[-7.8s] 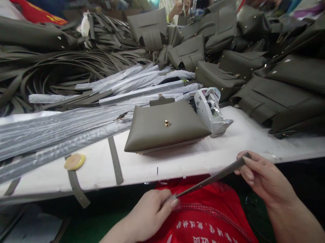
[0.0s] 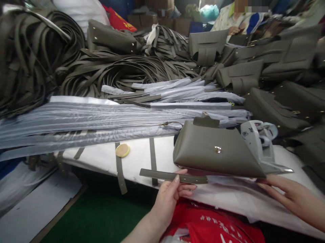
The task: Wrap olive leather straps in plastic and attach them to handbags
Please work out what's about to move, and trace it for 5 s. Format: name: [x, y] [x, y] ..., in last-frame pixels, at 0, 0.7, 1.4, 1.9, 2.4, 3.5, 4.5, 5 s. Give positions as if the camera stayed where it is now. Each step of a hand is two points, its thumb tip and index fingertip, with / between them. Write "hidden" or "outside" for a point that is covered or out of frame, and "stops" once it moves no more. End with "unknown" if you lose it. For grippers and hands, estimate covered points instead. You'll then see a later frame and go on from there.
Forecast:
olive leather strap: [229, 182] [238, 200] [218, 191] [214, 189] [211, 190] [213, 205] [214, 209] [212, 197]
translucent plastic sleeve: hidden [259, 205] [224, 195] [220, 193] [215, 193] [219, 209] [222, 213] [220, 199]
left hand: [180, 176]/[187, 171] [189, 184]/[190, 180] [162, 173]/[169, 171] [164, 171]/[170, 170] [176, 179]/[183, 176] [178, 192]/[179, 191] [172, 179]/[175, 193] [167, 188]/[173, 184]

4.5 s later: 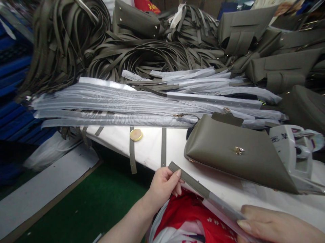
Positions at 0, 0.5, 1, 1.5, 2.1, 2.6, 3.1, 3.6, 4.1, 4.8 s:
olive leather strap: [226, 209] [225, 197] [234, 202] [249, 203] [252, 202] [244, 198] [245, 199] [248, 201] [245, 200] [252, 201]
translucent plastic sleeve: [234, 215] [232, 202] [244, 206] [258, 204] [254, 202] [246, 198] [244, 197] [249, 199] [247, 199] [251, 197]
left hand: [183, 170]/[183, 184] [178, 177]/[184, 174] [185, 188]/[187, 184] [203, 204]/[197, 206] [205, 215]/[204, 205] [204, 208]/[197, 216] [205, 217]/[199, 219] [203, 222]/[200, 209] [199, 217]/[197, 205] outside
right hand: [239, 222]/outside [231, 207]/[225, 196] [244, 214]/[240, 194] [250, 202]/[246, 194] [260, 193]/[249, 184] [250, 189]/[242, 180] [248, 189]/[242, 181] [251, 191]/[245, 186] [248, 190]/[244, 184] [254, 185]/[253, 186]

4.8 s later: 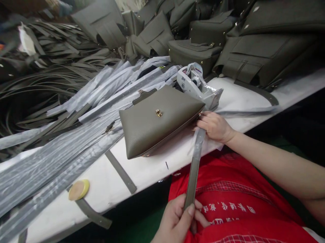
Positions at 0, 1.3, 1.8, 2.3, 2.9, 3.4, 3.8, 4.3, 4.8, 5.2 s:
olive leather strap: [200, 138] [186, 176] [174, 168] [172, 171] [144, 162] [158, 157] [198, 146] [195, 149] [211, 148] [223, 140]
translucent plastic sleeve: [201, 135] [200, 164] [184, 164] [177, 170] [146, 162] [152, 158] [122, 171] [98, 184] [109, 203] [126, 205]
left hand: [194, 205]/[199, 210] [127, 213]/[143, 191] [157, 198]/[164, 172] [147, 173]/[169, 165] [78, 188]/[93, 185] [134, 151]/[122, 136] [203, 149]/[198, 156] [188, 143]/[174, 165] [209, 142]/[198, 162] [214, 138]/[209, 157]
right hand: [195, 126]/[198, 127] [202, 167]/[223, 175] [178, 165]/[213, 190] [178, 167]/[209, 189] [206, 143]/[215, 144] [212, 142]/[220, 142] [250, 136]/[252, 139] [258, 126]/[258, 132] [251, 132]/[255, 135] [244, 106]/[234, 132]

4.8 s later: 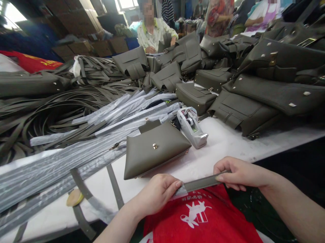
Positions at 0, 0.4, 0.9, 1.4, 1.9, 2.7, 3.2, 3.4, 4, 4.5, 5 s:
olive leather strap: [185, 187] [194, 183] [196, 183] [197, 183] [197, 177] [195, 182] [183, 181] [156, 206] [161, 208] [197, 189] [181, 194]
translucent plastic sleeve: [108, 215] [117, 219] [120, 216] [123, 215] [133, 201] [138, 198] [127, 199] outside [159, 230] [186, 199] [170, 206]
left hand: [183, 182]/[173, 196] [189, 179]/[183, 194] [191, 186]/[192, 196] [190, 181]/[182, 195] [187, 189]/[191, 184] [192, 193]/[186, 192] [180, 186]/[180, 192] [158, 213]/[159, 235] [156, 214]/outside [183, 189]/[184, 215] [167, 194]/[165, 222]
right hand: [214, 181]/[220, 184] [211, 161]/[206, 177] [210, 175]/[209, 179] [214, 170]/[217, 178] [219, 180]/[219, 176] [216, 179]/[214, 172] [190, 174]/[186, 182] [159, 188]/[164, 215] [160, 188]/[171, 214] [215, 161]/[216, 179] [199, 166]/[200, 182]

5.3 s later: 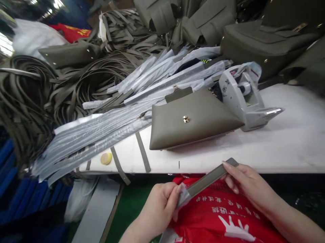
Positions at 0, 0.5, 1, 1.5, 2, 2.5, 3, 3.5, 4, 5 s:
olive leather strap: [196, 188] [201, 195] [211, 202] [182, 213] [158, 234] [152, 225] [156, 227] [161, 223] [158, 228] [158, 227]
translucent plastic sleeve: [182, 197] [188, 203] [196, 212] [172, 232] outside [145, 240] outside [153, 239] [147, 236] [149, 234]
left hand: [181, 185]/[175, 209] [187, 192]/[183, 216] [195, 198]/[191, 226] [166, 219]/outside outside [140, 231]/outside [144, 232]/outside [149, 228]/outside [142, 234]/[142, 242] [149, 229]/[151, 228]
right hand: [224, 163]/[227, 186] [226, 171]/[231, 193] [242, 179]/[245, 201] [195, 181]/[203, 199] [165, 201]/[178, 217] [159, 199]/[173, 216] [163, 203]/[177, 222] [170, 196]/[181, 208] [177, 219]/[181, 224] [178, 217]/[174, 224]

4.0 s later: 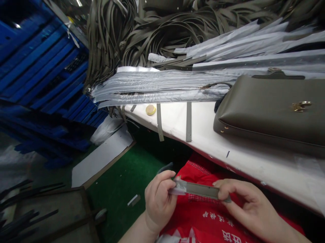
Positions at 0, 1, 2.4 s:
translucent plastic sleeve: [179, 188] [178, 187] [183, 196]
left hand: [172, 183]/[174, 188] [178, 184]/[182, 184] [191, 181]/[184, 210]
right hand: [220, 196]/[222, 203] [223, 196]/[218, 198] [222, 177]/[228, 195]

